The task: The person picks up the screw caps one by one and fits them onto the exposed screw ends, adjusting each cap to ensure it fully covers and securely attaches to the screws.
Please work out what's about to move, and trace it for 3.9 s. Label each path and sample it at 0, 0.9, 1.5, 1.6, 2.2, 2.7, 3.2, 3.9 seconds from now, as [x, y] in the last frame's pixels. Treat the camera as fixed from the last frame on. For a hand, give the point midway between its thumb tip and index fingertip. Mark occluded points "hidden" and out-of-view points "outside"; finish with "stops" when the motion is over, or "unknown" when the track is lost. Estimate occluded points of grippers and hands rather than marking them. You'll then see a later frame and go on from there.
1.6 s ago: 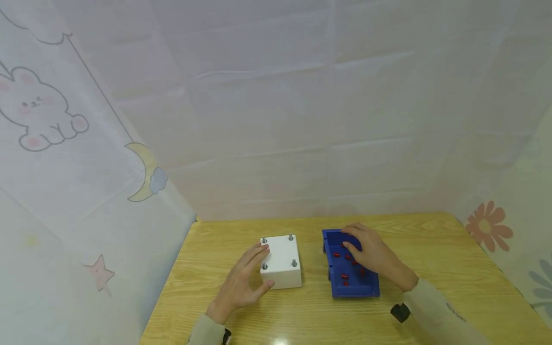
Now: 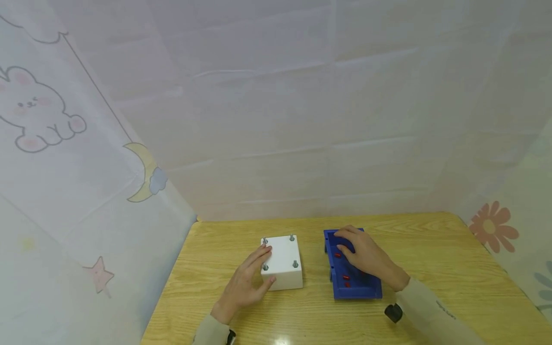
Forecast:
right hand: [342, 243] [340, 249] [340, 251] [339, 251] [340, 251] [341, 255] [345, 261] [344, 261]

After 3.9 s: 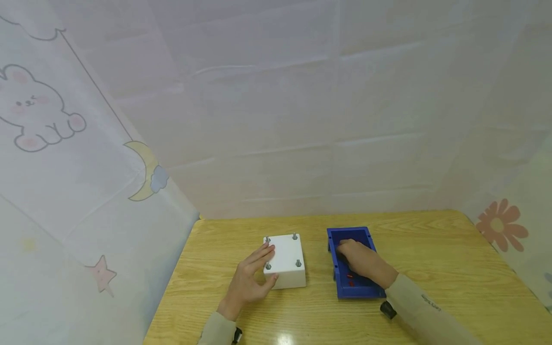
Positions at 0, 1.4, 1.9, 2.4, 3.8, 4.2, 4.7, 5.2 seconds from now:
small red screw cap: hidden [345, 253] [342, 250] [341, 246] [329, 239] [325, 237] [320, 238] [314, 239]
right hand: [347, 260] [348, 255] [345, 253] [345, 251] [332, 245] [329, 242] [325, 242] [318, 244]

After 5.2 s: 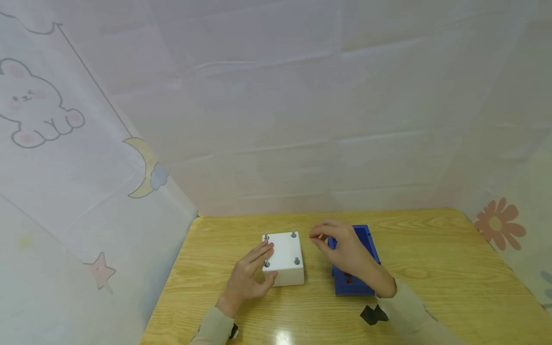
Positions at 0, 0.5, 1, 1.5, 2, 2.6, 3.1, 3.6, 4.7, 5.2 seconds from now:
small red screw cap: [313, 237] [308, 238] [304, 239] [300, 240] [297, 242] [292, 245] [289, 247] [285, 250] [276, 252] [273, 251]
right hand: [316, 242] [313, 242] [307, 244] [303, 245] [299, 246] [295, 249] [292, 251] [289, 253] [280, 256] [277, 254]

